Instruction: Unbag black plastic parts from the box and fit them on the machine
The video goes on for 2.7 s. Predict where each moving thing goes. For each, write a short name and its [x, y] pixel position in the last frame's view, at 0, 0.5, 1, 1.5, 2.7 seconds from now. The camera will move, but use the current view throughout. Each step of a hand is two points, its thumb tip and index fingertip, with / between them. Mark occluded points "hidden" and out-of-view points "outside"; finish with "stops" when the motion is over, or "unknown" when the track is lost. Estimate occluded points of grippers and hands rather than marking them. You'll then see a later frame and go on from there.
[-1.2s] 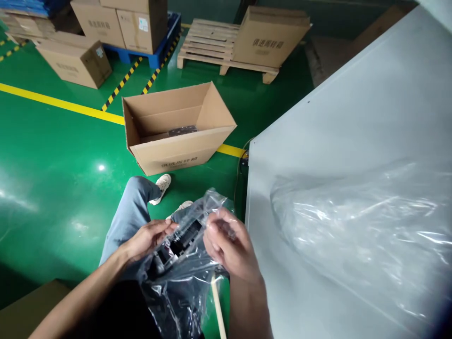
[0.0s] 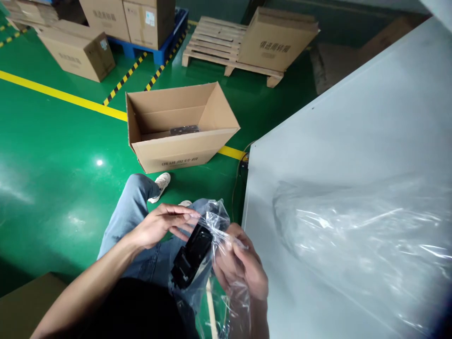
long black plastic part: [193, 254] [194, 260] [188, 249] [163, 220] [158, 169]
clear plastic bag: [210, 268] [209, 266] [204, 254] [178, 216] [151, 172]
left hand: [196, 215]/[201, 216] [185, 217]/[191, 218] [190, 238]/[183, 229] [158, 199]/[152, 189] [154, 159]/[145, 159]
right hand: [233, 235]/[230, 250] [247, 237]/[242, 251] [239, 214]/[230, 222] [226, 223]/[232, 205] [174, 236]/[168, 228]

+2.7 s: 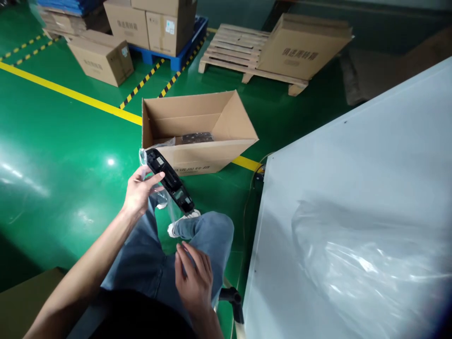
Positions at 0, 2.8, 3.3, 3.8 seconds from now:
left hand: [167, 171]/[157, 169] [200, 170]/[198, 159] unknown
right hand: [181, 254]/[175, 244] [218, 233]/[212, 233] [225, 220]/[224, 220] [229, 216]/[225, 218]

